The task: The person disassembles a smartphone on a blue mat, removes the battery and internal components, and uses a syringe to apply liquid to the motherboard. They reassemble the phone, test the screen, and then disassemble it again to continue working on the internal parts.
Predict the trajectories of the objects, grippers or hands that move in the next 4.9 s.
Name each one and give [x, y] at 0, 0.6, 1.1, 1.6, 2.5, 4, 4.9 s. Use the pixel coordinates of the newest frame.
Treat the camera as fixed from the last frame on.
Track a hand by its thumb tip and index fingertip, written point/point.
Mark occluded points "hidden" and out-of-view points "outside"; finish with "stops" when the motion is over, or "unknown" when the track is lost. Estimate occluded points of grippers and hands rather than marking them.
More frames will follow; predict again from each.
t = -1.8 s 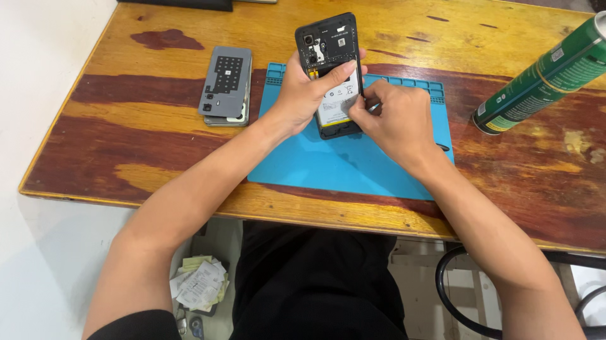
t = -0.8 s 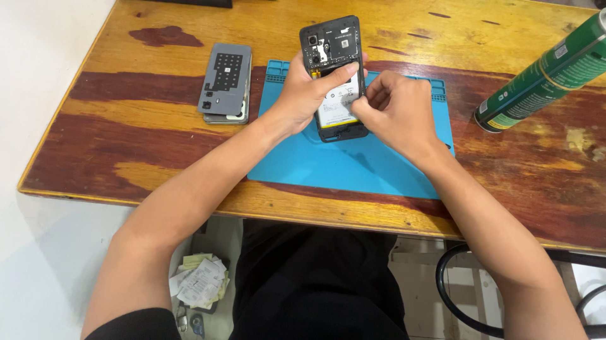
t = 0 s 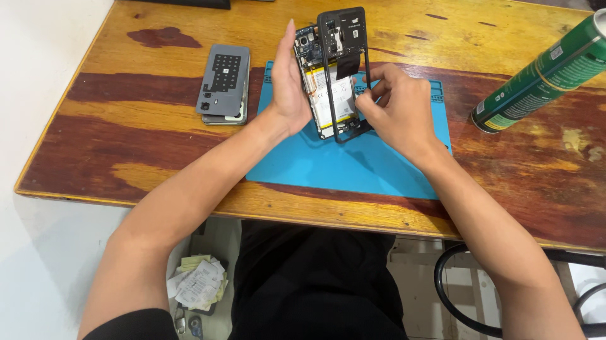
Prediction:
opened smartphone body with battery and motherboard: [326, 85] [323, 79] [320, 75] [332, 82] [346, 105] [351, 137] [349, 140]
black phone midframe: [347, 75] [382, 40] [408, 62] [405, 94] [411, 92] stops
silver precision screwdriver: [377, 111] [377, 111] [377, 111] [377, 111] [388, 114] [398, 93] [385, 88]
left hand: [287, 25]/[341, 35] [281, 27]/[340, 45] [274, 26]/[330, 42] [308, 30]/[327, 35] [345, 113]/[336, 59] [333, 161]/[328, 117] [315, 162]/[331, 118]
right hand: [364, 93]/[369, 81] [410, 52]/[412, 42] [440, 47]/[435, 47] [406, 73]/[409, 69] [383, 146]/[393, 131] [398, 117]/[404, 109] [364, 102]/[358, 93]

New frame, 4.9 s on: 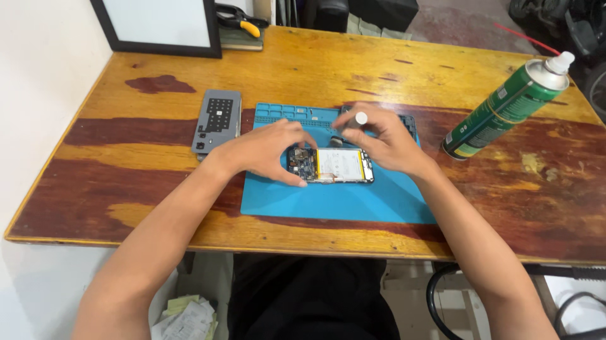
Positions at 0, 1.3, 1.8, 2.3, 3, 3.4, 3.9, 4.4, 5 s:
silver precision screwdriver: [357, 123] [331, 137] [329, 133] [326, 134] [325, 136] [325, 135] [325, 137] [355, 112] [406, 86]
left hand: [300, 188]/[314, 149] [301, 188]/[312, 153] [303, 186]/[314, 155] [304, 187]/[310, 157] [304, 187]/[314, 159] [303, 188]/[310, 165] [304, 189]/[312, 168] [315, 188]/[312, 180] [301, 132]/[297, 128]
right hand: [341, 134]/[336, 127] [324, 135]/[323, 145] [321, 128]/[322, 139] [319, 131]/[328, 112] [318, 129]/[326, 116] [320, 129]/[328, 113] [319, 128]/[328, 118] [353, 101]/[363, 88] [407, 78]/[417, 53]

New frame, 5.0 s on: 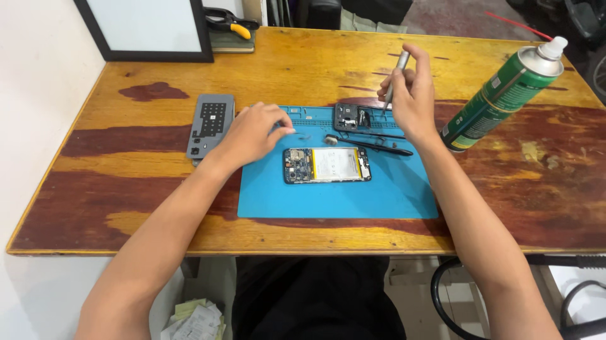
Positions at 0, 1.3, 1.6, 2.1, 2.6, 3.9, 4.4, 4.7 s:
black phone midframe: [371, 121] [354, 107] [345, 113] [345, 99] [316, 108] stops
silver precision screwdriver: [395, 79] [382, 104] [374, 109] [366, 108] [336, 122] [334, 124] stops
small thin flex cable: [303, 138] [293, 145] [295, 138] [298, 102] [303, 109] stops
left hand: [291, 133]/[287, 129] [285, 151]/[288, 145] [289, 139]/[288, 136] [295, 111]/[298, 114] [298, 115]/[304, 108] [301, 119]/[309, 114] [303, 118]/[310, 114] [307, 123]/[314, 118]
right hand: [395, 71]/[403, 44] [363, 134]/[379, 96] [357, 137]/[369, 104] [350, 113]/[363, 109] [319, 124]/[333, 117] [317, 127]/[333, 117] [315, 128]/[333, 117] [314, 131]/[331, 118]

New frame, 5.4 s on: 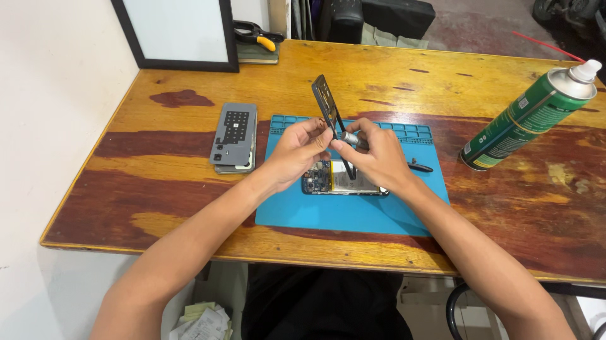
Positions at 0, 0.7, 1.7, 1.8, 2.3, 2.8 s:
silver precision screwdriver: [351, 139] [354, 138] [355, 135] [357, 133] stops
right hand: [334, 145]/[350, 133] [334, 143]/[353, 131] [337, 141]/[357, 130] [338, 141]/[358, 128] [339, 139]/[361, 122] [338, 141]/[360, 123]

